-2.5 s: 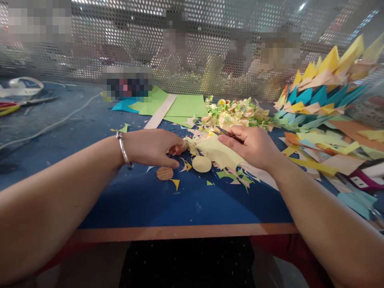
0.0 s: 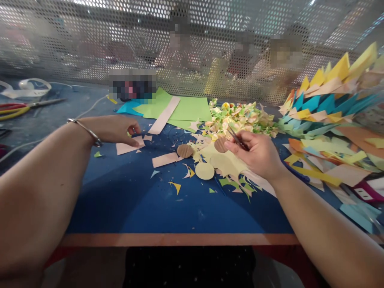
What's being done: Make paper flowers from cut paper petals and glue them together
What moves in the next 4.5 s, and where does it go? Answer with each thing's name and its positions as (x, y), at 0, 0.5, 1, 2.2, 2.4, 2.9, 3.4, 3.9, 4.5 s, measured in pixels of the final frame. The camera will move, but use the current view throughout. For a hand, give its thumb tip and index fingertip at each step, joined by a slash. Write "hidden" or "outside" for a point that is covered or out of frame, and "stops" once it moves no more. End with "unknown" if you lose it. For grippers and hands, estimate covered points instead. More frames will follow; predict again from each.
brown cardboard disc: (221, 145) (229, 136) (232, 133) (240, 126) (241, 125) (244, 125) (241, 125) (217, 142) (213, 147)
small metal scissors: (237, 138) (248, 130) (250, 129) (263, 126) (263, 126) (268, 126) (267, 128) (238, 140) (230, 141)
long pale pink paper strip: (260, 182) (260, 182) (260, 182) (260, 182) (260, 182) (245, 150) (168, 77) (202, 89) (215, 98)
pale yellow paper sheet with cut edges: (225, 161) (224, 157) (218, 151) (208, 128) (209, 125) (195, 129) (177, 134) stops
left hand: (143, 146)/(138, 137) (209, 149)/(203, 146) (205, 146)/(199, 141) (225, 149)/(227, 151) (222, 155)/(225, 152) (221, 133)/(222, 134) (170, 94)/(163, 98) (203, 140)/(195, 135) (216, 158)/(209, 146)
right hand: (225, 144)/(235, 151) (234, 135)/(242, 142) (236, 134)/(244, 140) (246, 126)/(251, 135) (246, 126)/(252, 135) (249, 125)/(255, 135) (247, 127)/(251, 136) (222, 143)/(230, 150) (216, 147)/(223, 151)

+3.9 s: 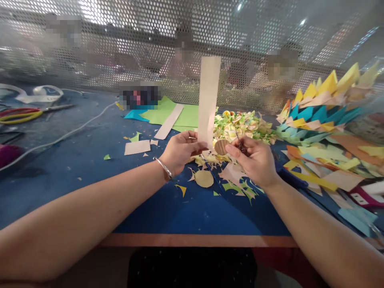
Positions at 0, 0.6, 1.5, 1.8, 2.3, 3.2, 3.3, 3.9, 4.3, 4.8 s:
brown cardboard disc: (221, 147) (218, 151) (214, 153) (215, 154) (214, 153) (212, 153) (212, 153) (208, 147) (205, 144) (210, 148)
small metal scissors: (241, 146) (233, 147) (229, 149) (231, 147) (231, 146) (230, 144) (229, 144) (221, 149) stops
long pale pink paper strip: (209, 100) (218, 109) (210, 128) (211, 130) (212, 134) (211, 139) (210, 138) (203, 133) (201, 137) (206, 133)
left hand: (209, 145)/(201, 140) (221, 161)/(214, 150) (216, 157)/(211, 151) (217, 150)/(216, 153) (219, 152)/(213, 155) (219, 152)/(213, 156) (219, 152)/(212, 156) (213, 146)/(209, 147) (209, 142)/(206, 144) (215, 147)/(211, 147)
right hand: (226, 148)/(233, 154) (220, 151)/(227, 156) (215, 154)/(223, 155) (216, 152)/(225, 155) (215, 153)/(224, 155) (217, 150)/(225, 158) (217, 150)/(223, 158) (222, 146)/(221, 157) (223, 145)/(225, 158) (224, 148)/(223, 161)

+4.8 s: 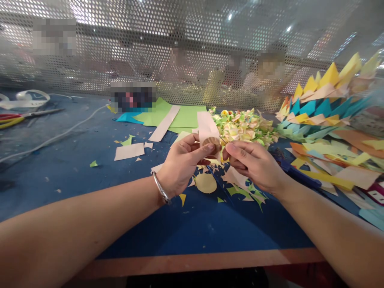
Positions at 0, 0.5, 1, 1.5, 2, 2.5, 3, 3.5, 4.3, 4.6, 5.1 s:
long pale pink paper strip: (206, 126) (210, 125) (214, 121) (218, 119) (216, 119) (214, 120) (226, 114) (242, 113) (270, 119) (270, 123) (273, 140)
left hand: (217, 145)/(212, 146) (222, 148)/(220, 150) (222, 148)/(221, 151) (221, 148)/(219, 150) (221, 149)/(219, 150) (223, 150)/(219, 152) (222, 150)/(218, 153) (222, 150)/(218, 155) (220, 152)/(218, 151) (220, 152)/(216, 150) (217, 149)/(219, 153)
right hand: (226, 146)/(226, 161) (227, 147)/(235, 165) (228, 146)/(234, 166) (227, 145)/(234, 166) (226, 146)/(233, 167) (226, 146)/(231, 167) (227, 147)/(236, 167) (228, 148)/(237, 168) (227, 148)/(237, 168) (226, 148)/(236, 168) (226, 146)/(233, 167)

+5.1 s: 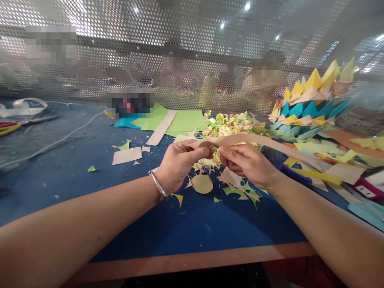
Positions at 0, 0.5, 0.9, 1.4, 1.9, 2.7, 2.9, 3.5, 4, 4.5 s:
brown cardboard disc: (208, 147) (208, 148) (208, 147) (208, 148) (208, 151) (207, 150) (207, 151) (207, 153) (204, 153) (206, 159)
long pale pink paper strip: (261, 140) (261, 130) (255, 128) (231, 131) (233, 144) (231, 143) (231, 144) (225, 148) hidden hidden
left hand: (212, 151)/(213, 154) (213, 151)/(216, 154) (214, 150)/(217, 154) (214, 151)/(217, 154) (215, 151)/(214, 156) (214, 154)/(212, 159) (213, 154)/(213, 158) (213, 159)/(215, 159) (210, 158)/(213, 158) (215, 168)/(214, 170)
right hand: (219, 147)/(227, 167) (218, 148)/(226, 168) (218, 148)/(227, 167) (217, 148)/(226, 168) (219, 149)/(228, 168) (217, 150)/(226, 169) (217, 151)/(227, 170) (217, 153)/(231, 171) (217, 157)/(236, 169) (211, 164)/(217, 162)

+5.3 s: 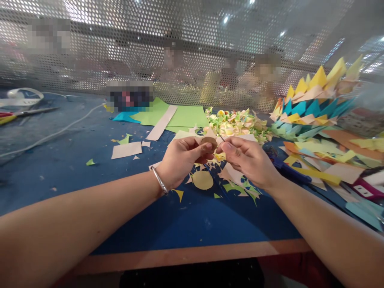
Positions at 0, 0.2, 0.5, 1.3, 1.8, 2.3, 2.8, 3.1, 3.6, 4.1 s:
long pale pink paper strip: (238, 138) (236, 138) (234, 137) (227, 134) (229, 130) (225, 131) (225, 132) (224, 131) (227, 130) (228, 132)
left hand: (213, 145)/(213, 149) (211, 143)/(212, 147) (210, 141)/(208, 145) (218, 147)/(214, 154) (219, 146)/(215, 153) (218, 148)/(214, 154) (219, 150)/(216, 155) (219, 151)/(217, 156) (222, 152)/(216, 158) (225, 153)/(217, 159)
right hand: (222, 145)/(221, 155) (223, 144)/(220, 159) (222, 145)/(220, 159) (221, 146)/(226, 163) (224, 145)/(229, 163) (224, 147)/(229, 165) (223, 148)/(229, 167) stops

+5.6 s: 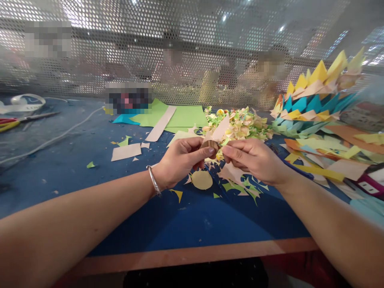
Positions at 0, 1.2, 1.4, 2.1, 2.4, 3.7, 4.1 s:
brown cardboard disc: (209, 147) (210, 150) (209, 149) (207, 147) (207, 147) (209, 158) (208, 158)
long pale pink paper strip: (220, 131) (217, 132) (218, 132) (215, 131) (212, 133) (210, 135) (210, 135)
left hand: (217, 150)/(213, 157) (217, 154)/(215, 161) (217, 153)/(214, 161) (215, 151)/(213, 157) (215, 152)/(212, 158) (219, 164)/(211, 172) (217, 164)/(212, 171)
right hand: (223, 149)/(232, 166) (223, 150)/(235, 166) (223, 151)/(235, 166) (222, 151)/(237, 164) (222, 149)/(232, 165) (211, 157)/(217, 156) (209, 157)/(217, 158)

